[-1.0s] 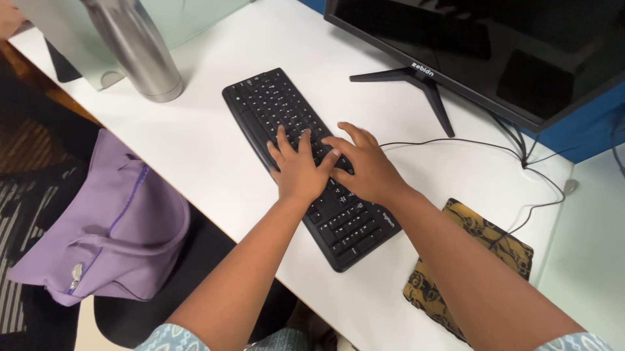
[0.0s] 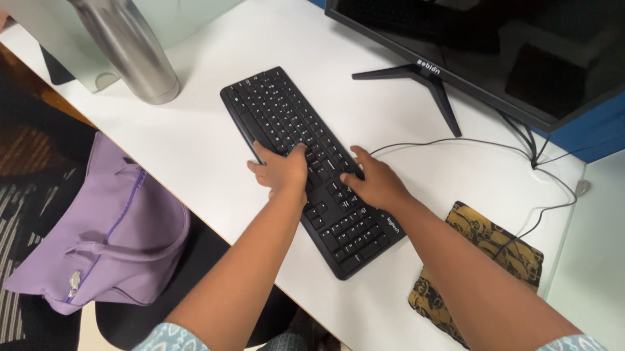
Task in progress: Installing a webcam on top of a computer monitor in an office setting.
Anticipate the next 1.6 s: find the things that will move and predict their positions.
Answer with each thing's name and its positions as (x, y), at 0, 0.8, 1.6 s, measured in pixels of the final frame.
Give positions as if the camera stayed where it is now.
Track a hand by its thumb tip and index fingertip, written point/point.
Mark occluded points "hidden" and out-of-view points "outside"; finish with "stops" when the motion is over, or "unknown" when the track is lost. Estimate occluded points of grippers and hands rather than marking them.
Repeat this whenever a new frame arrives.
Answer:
black keyboard: (311, 171) (324, 168) (330, 159)
left hand: (304, 146)/(253, 144) (314, 143)/(269, 158) (278, 107)/(237, 91)
right hand: (341, 178)/(352, 147) (362, 167)/(367, 145) (407, 189)/(446, 192)

